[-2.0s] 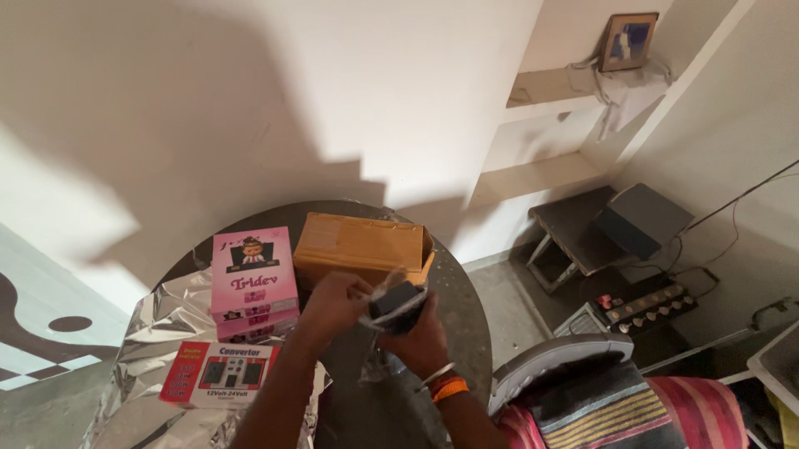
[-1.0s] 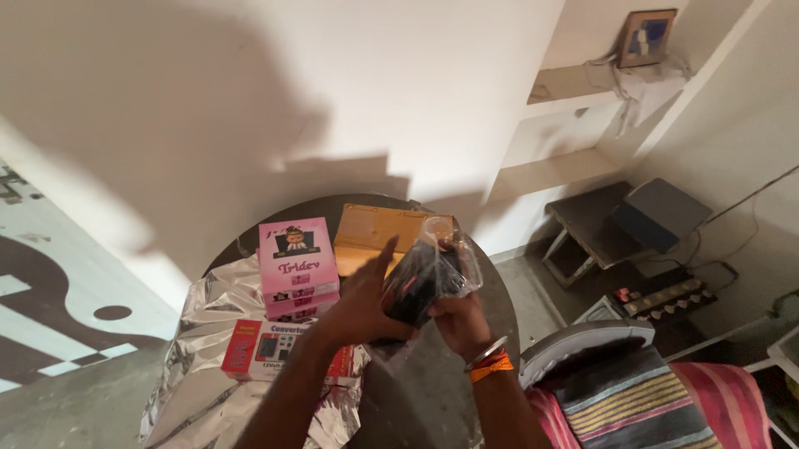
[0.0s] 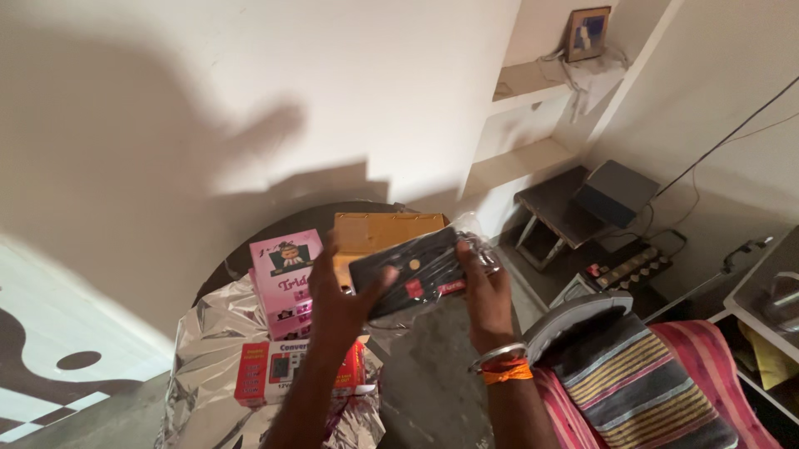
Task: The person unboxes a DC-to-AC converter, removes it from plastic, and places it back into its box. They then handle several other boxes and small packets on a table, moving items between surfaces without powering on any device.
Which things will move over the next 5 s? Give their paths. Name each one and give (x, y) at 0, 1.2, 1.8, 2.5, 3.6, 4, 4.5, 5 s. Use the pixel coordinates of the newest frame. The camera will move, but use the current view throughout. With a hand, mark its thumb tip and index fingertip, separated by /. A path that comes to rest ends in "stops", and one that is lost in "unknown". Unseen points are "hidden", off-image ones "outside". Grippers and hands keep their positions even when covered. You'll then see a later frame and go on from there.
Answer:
black converter in clear plastic bag: (412, 272) (436, 261) (445, 256) (445, 256) (426, 265) (424, 265) (417, 263) (410, 265)
red and white Convertor box: (297, 370) (297, 370) (305, 369) (381, 310) (378, 319) (375, 324) (378, 326) (391, 325)
left hand: (396, 274)/(342, 228) (384, 284)/(390, 279) (378, 388)/(377, 323) (389, 343)/(371, 270) (407, 331)/(369, 284) (391, 314)/(369, 300) (394, 319)/(360, 276) (412, 332)/(353, 281)
right hand: (464, 244)/(455, 240) (478, 248)/(470, 250) (499, 246)/(482, 247) (491, 240)/(478, 244) (432, 248)/(480, 237) (425, 247)/(474, 241) (419, 251)/(470, 239) (404, 261)/(447, 228)

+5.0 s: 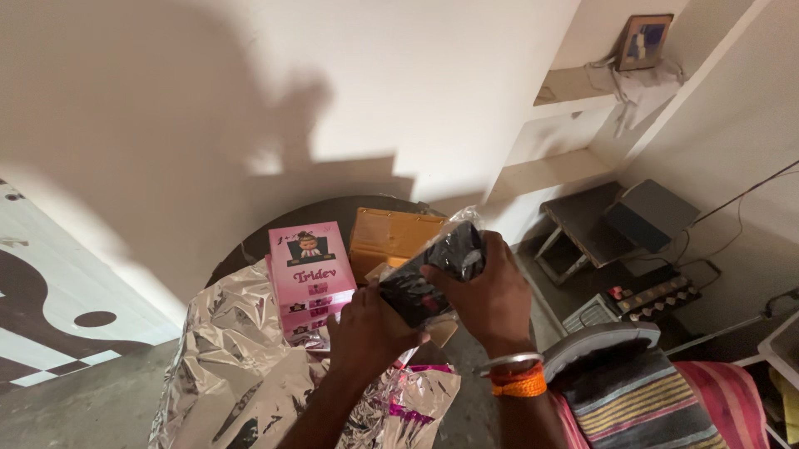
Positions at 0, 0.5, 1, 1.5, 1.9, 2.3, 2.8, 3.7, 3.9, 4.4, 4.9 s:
black converter in clear plastic bag: (433, 274) (429, 272) (413, 276) (408, 280) (412, 282) (410, 284) (404, 285) (408, 289) (404, 286) (407, 287) (436, 259)
red and white Convertor box: (406, 334) (415, 337) (403, 334) (404, 336) (402, 328) (397, 337) (391, 336) (390, 338) (387, 337) (391, 338) (399, 340)
left hand: (425, 342)/(369, 281) (426, 349)/(383, 281) (423, 345)/(380, 284) (424, 339)/(379, 280) (423, 337)/(381, 280) (401, 290)/(389, 287) (388, 278)/(386, 293) (377, 321)/(377, 291) (376, 322)/(375, 291) (374, 318)/(376, 288) (403, 319)/(382, 254)
right hand: (427, 270)/(476, 240) (417, 266)/(466, 222) (397, 286)/(439, 246) (404, 275)/(434, 256) (419, 268)/(433, 267) (417, 273)/(425, 277) (407, 276)/(420, 278) (404, 329)/(414, 268) (398, 324)/(410, 267) (401, 317)/(414, 263) (429, 276)/(459, 219)

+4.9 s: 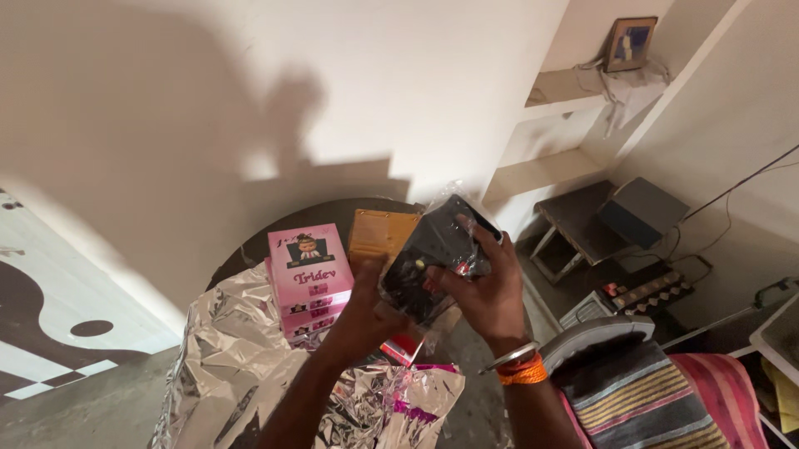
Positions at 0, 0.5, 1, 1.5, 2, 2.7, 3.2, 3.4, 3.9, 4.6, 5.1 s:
black converter in clear plastic bag: (436, 257) (433, 270) (433, 270) (432, 277) (433, 269) (415, 264) (417, 272) (423, 270) (432, 275) (420, 278) (421, 279)
left hand: (403, 318)/(381, 254) (426, 316)/(413, 270) (430, 317)/(414, 271) (422, 333)/(407, 283) (412, 304)/(408, 275) (405, 328)/(398, 267) (405, 325)/(396, 278) (402, 331)/(394, 273) (404, 334)/(400, 280) (406, 327)/(395, 270) (404, 318)/(397, 273)
right hand: (430, 273)/(457, 217) (430, 299)/(443, 244) (429, 295)/(443, 246) (440, 282)/(456, 243) (425, 307)/(452, 242) (414, 309)/(429, 252) (425, 309)/(430, 252) (430, 307)/(437, 249) (440, 311)/(449, 253) (429, 316)/(430, 267) (428, 317)/(428, 265)

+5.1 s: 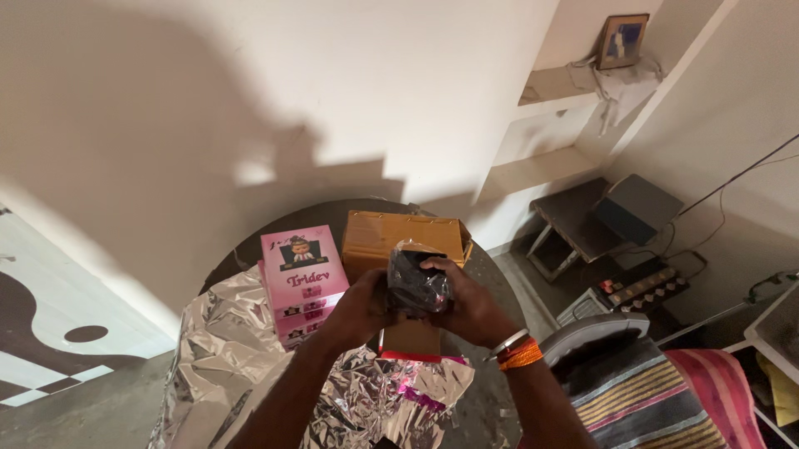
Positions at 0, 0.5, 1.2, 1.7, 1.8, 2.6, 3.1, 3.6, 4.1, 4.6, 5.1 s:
black converter in clear plastic bag: (418, 279) (420, 279) (419, 291) (419, 292) (417, 293) (417, 301) (418, 295) hidden hidden hidden hidden
red and white Convertor box: (411, 334) (412, 330) (414, 334) (415, 332) (414, 334) (417, 323) (418, 324) (414, 323) stops
left hand: (402, 319)/(394, 274) (408, 305)/(399, 271) (394, 268)/(407, 284) (409, 281)/(408, 286) (412, 280)/(411, 288) (408, 303)/(395, 286) (403, 303)/(388, 267) (414, 283)/(402, 290) (396, 271)/(400, 274) (404, 283)/(404, 284) (407, 283)/(408, 281)
right hand: (426, 318)/(425, 265) (422, 313)/(426, 269) (421, 326)/(436, 253) (416, 320)/(434, 262) (416, 324)/(431, 264) (430, 304)/(431, 275) (416, 306)/(440, 270) (422, 349)/(423, 294) (427, 297)/(435, 280) (427, 292)/(428, 284) (425, 293)/(425, 283)

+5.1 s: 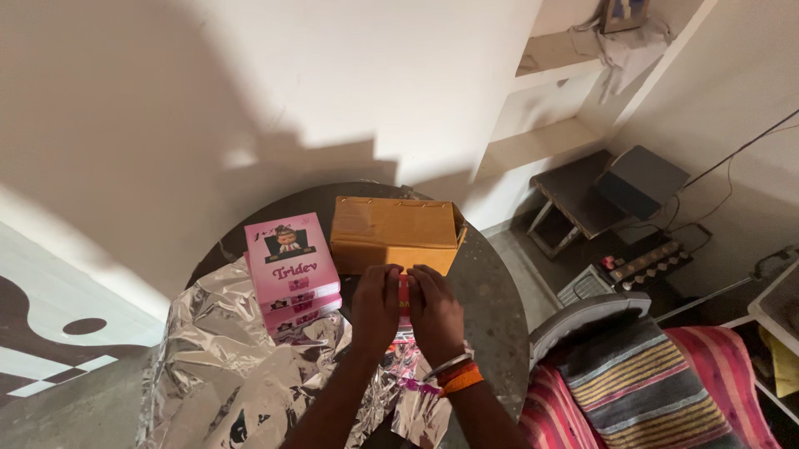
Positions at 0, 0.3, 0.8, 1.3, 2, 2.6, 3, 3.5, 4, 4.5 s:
red and white Convertor box: (403, 307) (401, 309) (396, 313) (398, 315) (396, 312) (398, 309) (399, 298) (443, 242) (566, 238) outside
left hand: (393, 272)/(394, 269) (389, 271)/(396, 271) (368, 283)/(388, 274) (383, 287)/(391, 273) (376, 288)/(389, 273) (381, 271)/(390, 267) (375, 257)/(384, 261) (384, 223)/(368, 206) (465, 182)/(486, 201) (670, 256)/(675, 288)
right hand: (411, 281)/(411, 271) (414, 281)/(413, 276) (418, 275)/(417, 274) (414, 280)/(415, 274) (408, 275)/(412, 272) (404, 277)/(409, 264) (393, 311)/(414, 264) (522, 232)/(505, 223) (682, 254)/(649, 225) outside

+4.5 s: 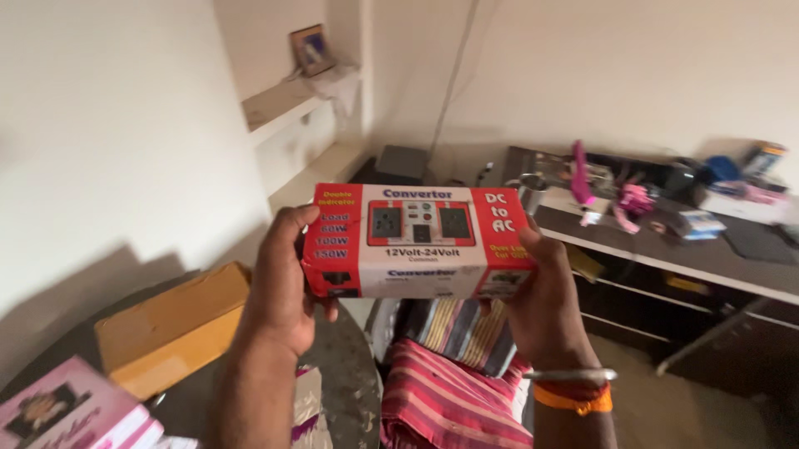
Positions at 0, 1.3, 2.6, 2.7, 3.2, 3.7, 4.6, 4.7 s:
red and white Convertor box: (418, 238) outside outside outside outside outside (782, 86) (761, 98)
left hand: (302, 211)/(334, 229) outside outside outside outside outside (745, 67)/(743, 70) (726, 78)/(717, 81)
right hand: (534, 230)/(488, 209) outside outside outside outside outside outside (779, 116)/(794, 109)

